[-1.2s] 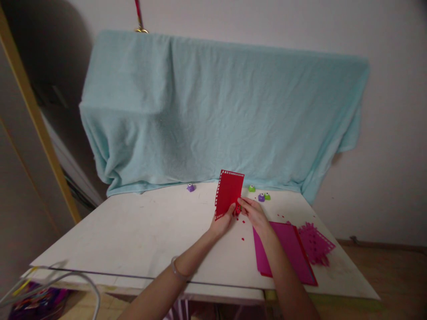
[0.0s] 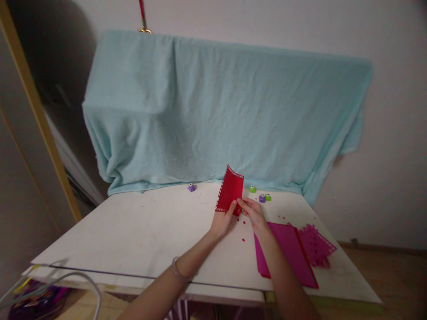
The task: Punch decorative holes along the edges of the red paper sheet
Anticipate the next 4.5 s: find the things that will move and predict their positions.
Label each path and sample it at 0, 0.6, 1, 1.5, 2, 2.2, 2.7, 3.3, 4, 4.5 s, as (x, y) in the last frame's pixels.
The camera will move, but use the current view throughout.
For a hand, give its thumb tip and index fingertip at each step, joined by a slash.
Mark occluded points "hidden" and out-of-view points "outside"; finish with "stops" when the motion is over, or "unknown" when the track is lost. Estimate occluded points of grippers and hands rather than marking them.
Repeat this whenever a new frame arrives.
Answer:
red paper sheet with punched edges: (230, 190) (218, 189) stops
left hand: (235, 202)/(236, 198) (242, 208)/(239, 198) (241, 206)/(238, 199) (229, 197)/(234, 195) (226, 197)/(225, 190) (226, 197)/(224, 190) (226, 197)/(224, 190) (226, 196)/(232, 198) (225, 196)/(227, 191) (227, 197)/(234, 198)

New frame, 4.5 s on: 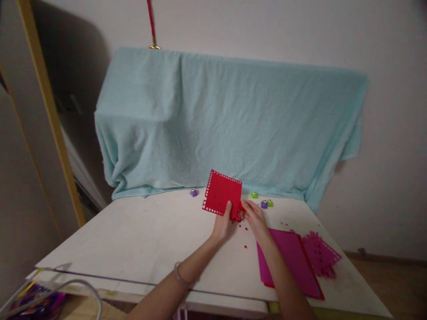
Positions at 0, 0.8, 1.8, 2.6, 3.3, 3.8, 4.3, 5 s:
red craft punch: hidden hidden hidden (256, 210) (256, 210) (256, 210) (256, 210) (247, 205)
left hand: (230, 202)/(236, 204) (232, 204)/(238, 205) (234, 205)/(242, 211) unknown
right hand: (243, 202)/(241, 204) (242, 203)/(240, 206) (241, 204)/(240, 205) (237, 207)/(235, 206) (236, 208)/(234, 206) (237, 205)/(234, 204) (238, 205)/(235, 204) (249, 200)/(246, 202)

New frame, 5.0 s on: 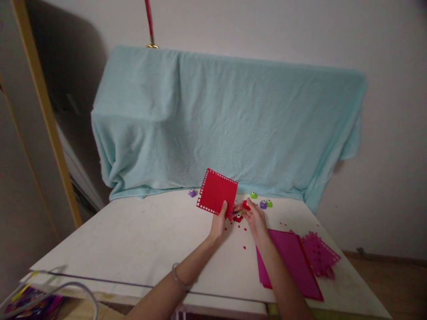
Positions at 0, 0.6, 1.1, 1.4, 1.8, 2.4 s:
right hand: (248, 201)/(245, 202) (253, 198)/(245, 204) (257, 199)/(247, 208) (254, 199)/(244, 210) (251, 200)/(247, 214) (255, 198)/(247, 211)

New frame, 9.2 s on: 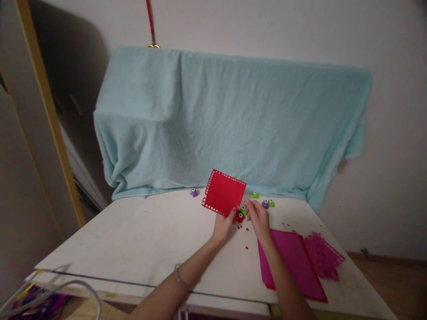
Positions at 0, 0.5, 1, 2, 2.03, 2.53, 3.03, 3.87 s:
right hand: (249, 202)/(246, 208) (239, 207)/(239, 209) (239, 207)/(239, 209) (240, 206)/(240, 208) (240, 206)/(239, 208) (240, 206)/(240, 208) (240, 207)/(239, 209) (248, 202)/(243, 208)

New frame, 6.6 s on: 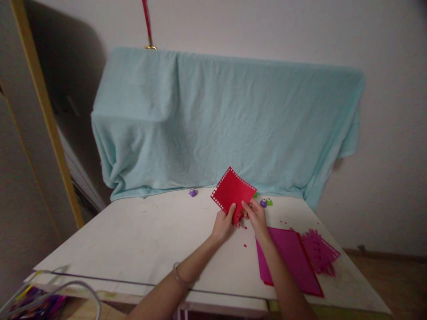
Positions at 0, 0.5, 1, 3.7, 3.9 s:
left hand: (234, 205)/(240, 217) (228, 202)/(239, 220) (218, 200)/(238, 215) (227, 201)/(234, 213) (235, 206)/(238, 213)
right hand: (243, 203)/(244, 207) (245, 202)/(244, 204) (247, 201)/(248, 203) (250, 213)/(245, 207) (251, 213)/(246, 205)

